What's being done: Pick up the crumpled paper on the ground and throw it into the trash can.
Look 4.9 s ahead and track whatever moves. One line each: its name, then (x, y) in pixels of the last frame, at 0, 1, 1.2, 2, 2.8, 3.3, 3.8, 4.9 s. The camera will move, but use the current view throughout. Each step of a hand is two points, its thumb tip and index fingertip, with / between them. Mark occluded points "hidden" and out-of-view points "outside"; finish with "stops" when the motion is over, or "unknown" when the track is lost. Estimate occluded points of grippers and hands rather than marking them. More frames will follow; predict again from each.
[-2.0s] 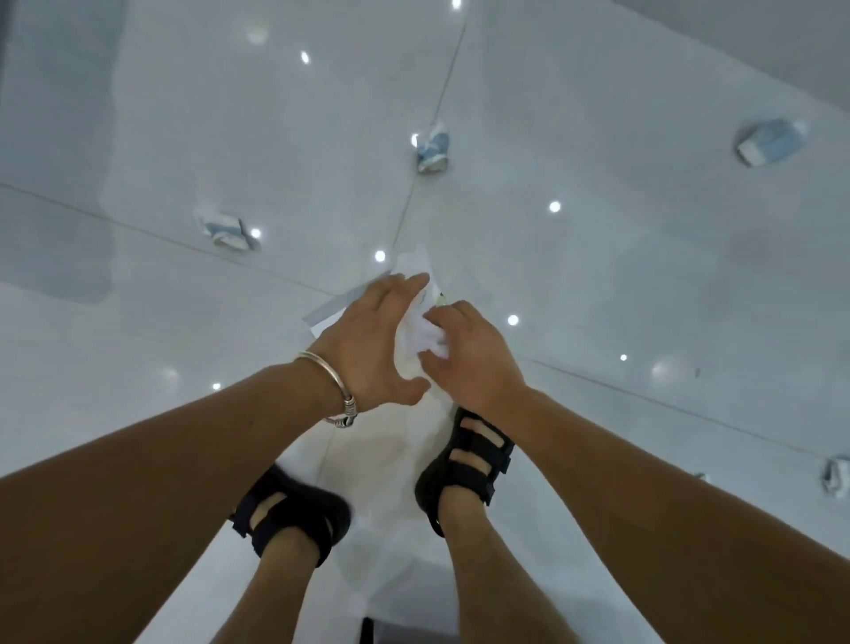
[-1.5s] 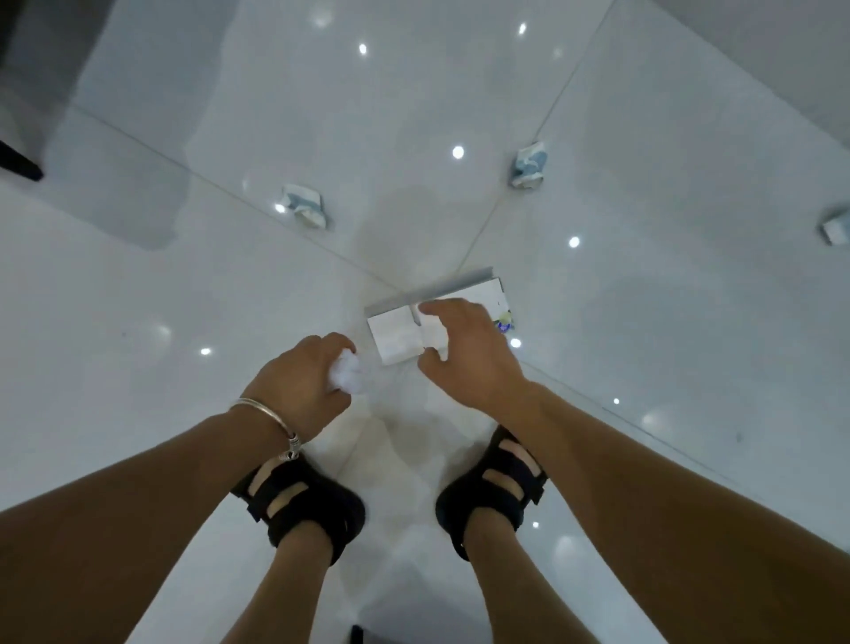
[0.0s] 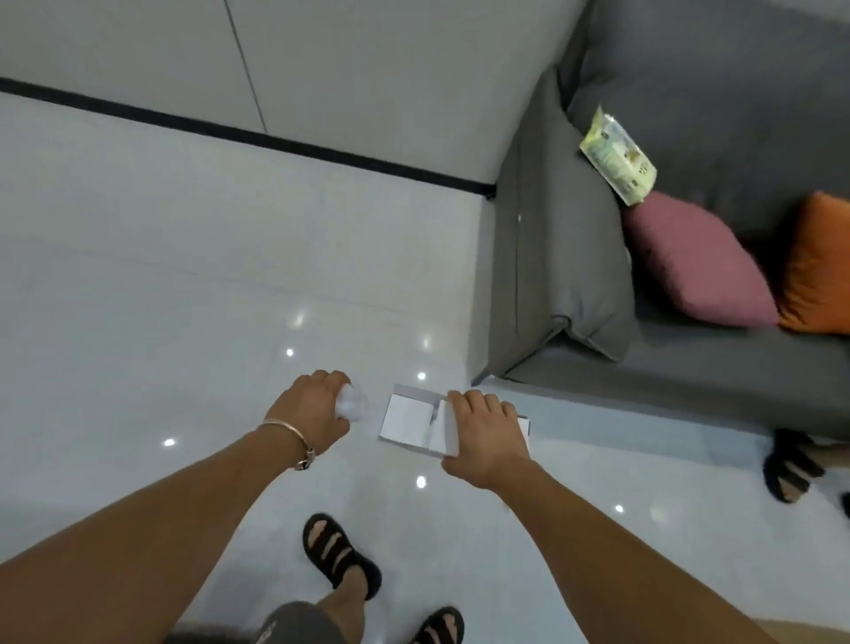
crumpled white paper: (351, 401) outside outside outside outside outside outside outside
open white cardboard box: (438, 422) outside outside outside outside outside outside outside
left hand: (345, 415)/(347, 382) outside outside outside outside outside outside outside
right hand: (442, 460)/(450, 395) outside outside outside outside outside outside outside

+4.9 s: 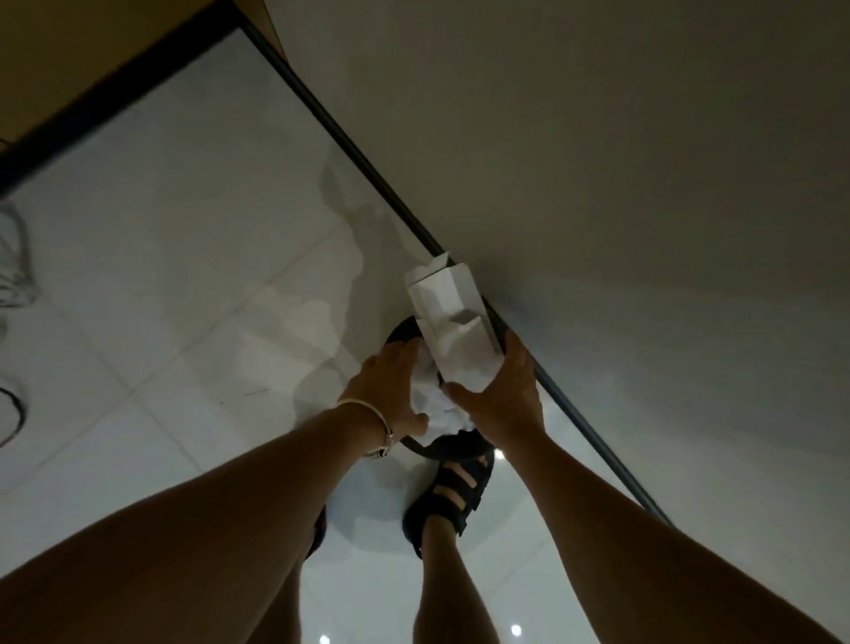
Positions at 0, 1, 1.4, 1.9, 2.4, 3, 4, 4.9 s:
open white cardboard box: (456, 325) (629, 616) hidden hidden hidden hidden hidden hidden
left hand: (432, 417)/(418, 338) outside/(609, 515) unknown
right hand: (439, 384)/(500, 328) outside unknown

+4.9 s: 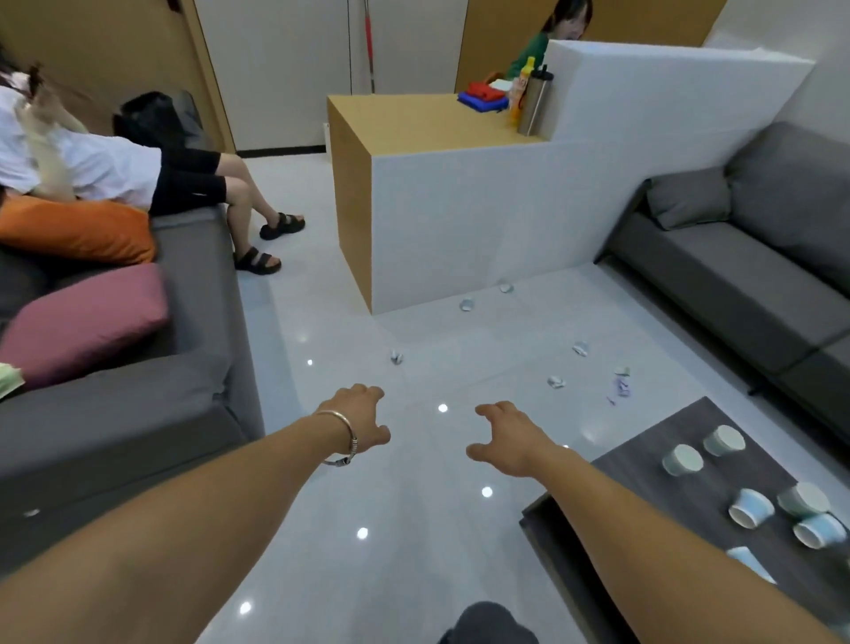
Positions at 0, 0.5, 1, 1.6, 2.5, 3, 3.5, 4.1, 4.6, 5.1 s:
crushed blue-white paper cup: (396, 357) (396, 357) (396, 357) (396, 357) (358, 425) (375, 473) (338, 460) (363, 572) outside hidden
crushed blue-white paper cup: (357, 415) (357, 415) (357, 415) (357, 415) (357, 415) (366, 428) (331, 413) (336, 516) outside hidden
left hand: (386, 428)/(379, 389) (390, 302)/(373, 287) (358, 313)/(342, 311) (384, 385)/(372, 389) (363, 406)/(357, 412) (377, 458)/(370, 461) (342, 437)/(335, 446) (379, 536)/(372, 567) outside unknown
right hand: (468, 447)/(480, 405) (439, 303)/(438, 283) (397, 305)/(394, 297) (403, 361)/(391, 351) (375, 404)/(354, 397) (367, 425)/(360, 426) (333, 410)/(321, 419) (342, 512)/(324, 542) outside unknown

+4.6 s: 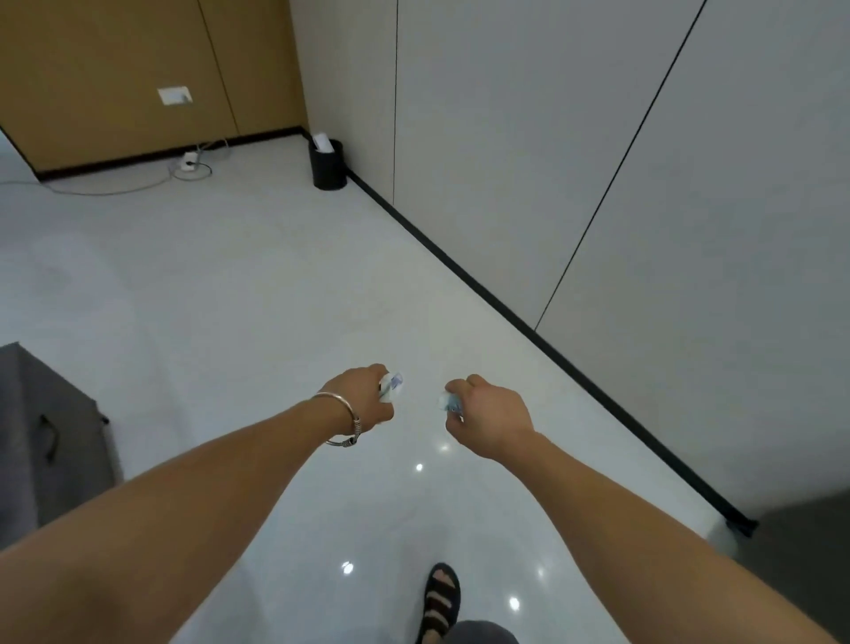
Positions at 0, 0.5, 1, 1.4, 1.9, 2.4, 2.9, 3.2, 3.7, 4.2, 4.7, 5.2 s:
crushed blue-white paper cup: (390, 385) (316, 248) (268, 146) (258, 91) (251, 67) (271, 44) (287, 45) (299, 80) (322, 151) hidden hidden hidden
crushed blue-white paper cup: (453, 404) (372, 254) (315, 164) (299, 114) (287, 85) (297, 63) (304, 55) (309, 75) (328, 140) hidden hidden hidden
left hand: (386, 405)/(381, 389) (318, 271)/(313, 264) (271, 171)/(271, 166) (261, 111)/(258, 109) (254, 85)/(253, 84) (274, 59)/(272, 59) (288, 54)/(287, 54) (299, 77)/(299, 79) (321, 140)/(319, 144) (315, 99)/(314, 101) (322, 53)/(331, 55) (323, 61)/(341, 67)
right hand: (452, 406)/(446, 384) (372, 254)/(368, 245) (317, 165)/(317, 162) (302, 114)/(301, 114) (287, 85)/(288, 86) (297, 64)/(298, 65) (303, 54)/(305, 56) (308, 74)/(311, 77) (326, 139)/(329, 142) (325, 104)/(333, 106) (327, 57)/(341, 61) (319, 75)/(331, 83)

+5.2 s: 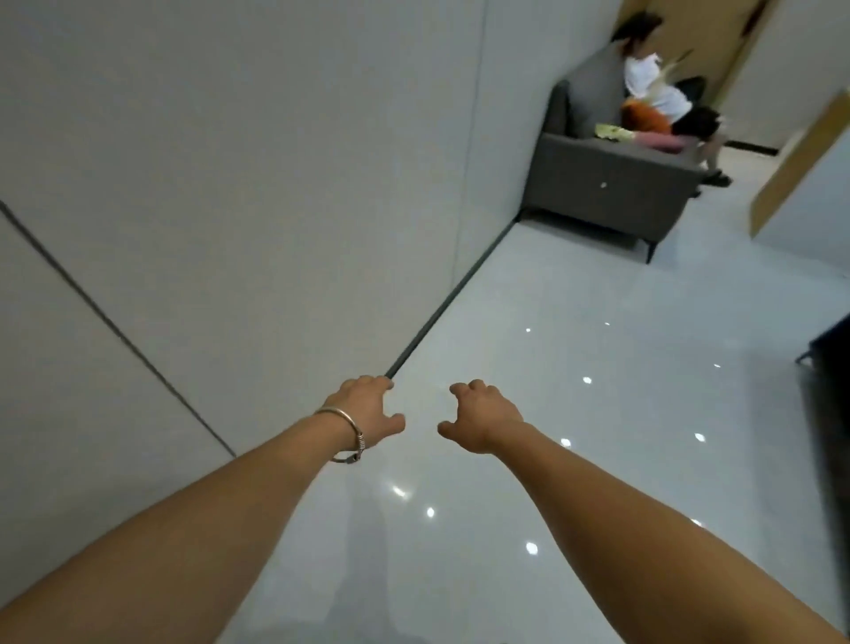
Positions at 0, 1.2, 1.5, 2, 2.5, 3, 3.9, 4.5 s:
left hand: (405, 416)/(388, 380) (742, 247)/(741, 236) (776, 208)/(770, 199) (814, 169)/(813, 164) outside outside outside outside
right hand: (438, 422)/(454, 385) (780, 270)/(803, 265) (823, 231)/(844, 227) (845, 191)/outside outside outside outside outside

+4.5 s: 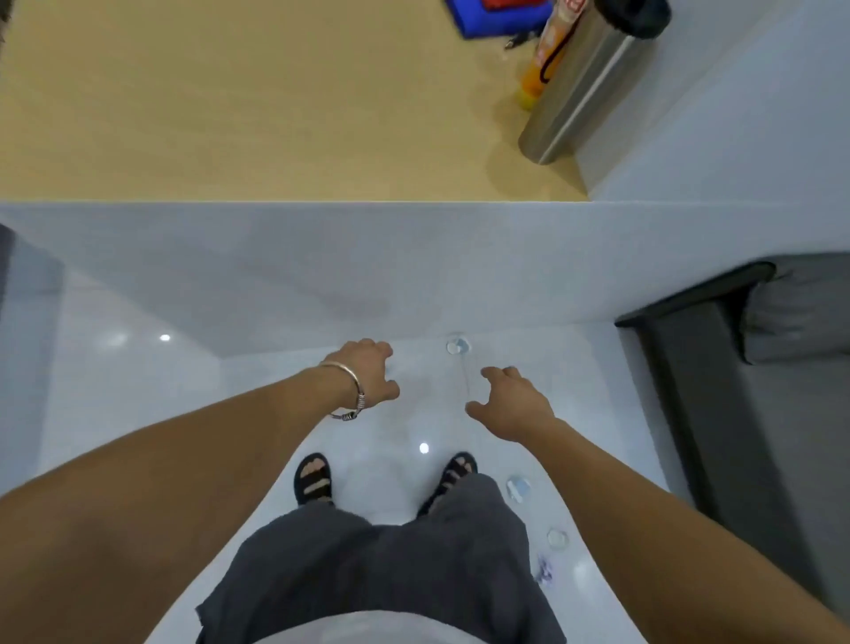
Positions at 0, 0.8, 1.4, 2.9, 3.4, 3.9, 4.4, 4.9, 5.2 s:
flattened blue-white paper cup: (378, 373) (378, 373) (378, 373) (233, 566) outside hidden hidden hidden hidden
squashed round blue-white paper cup: (458, 345) (458, 345) (428, 391) outside outside hidden hidden hidden hidden
left hand: (397, 386)/(387, 348) (401, 404)/(385, 397) (420, 403)/(407, 399) outside outside unknown
right hand: (468, 402)/(486, 369) (453, 369)/(454, 349) (434, 396)/(426, 385) (246, 573)/(213, 560) outside unknown

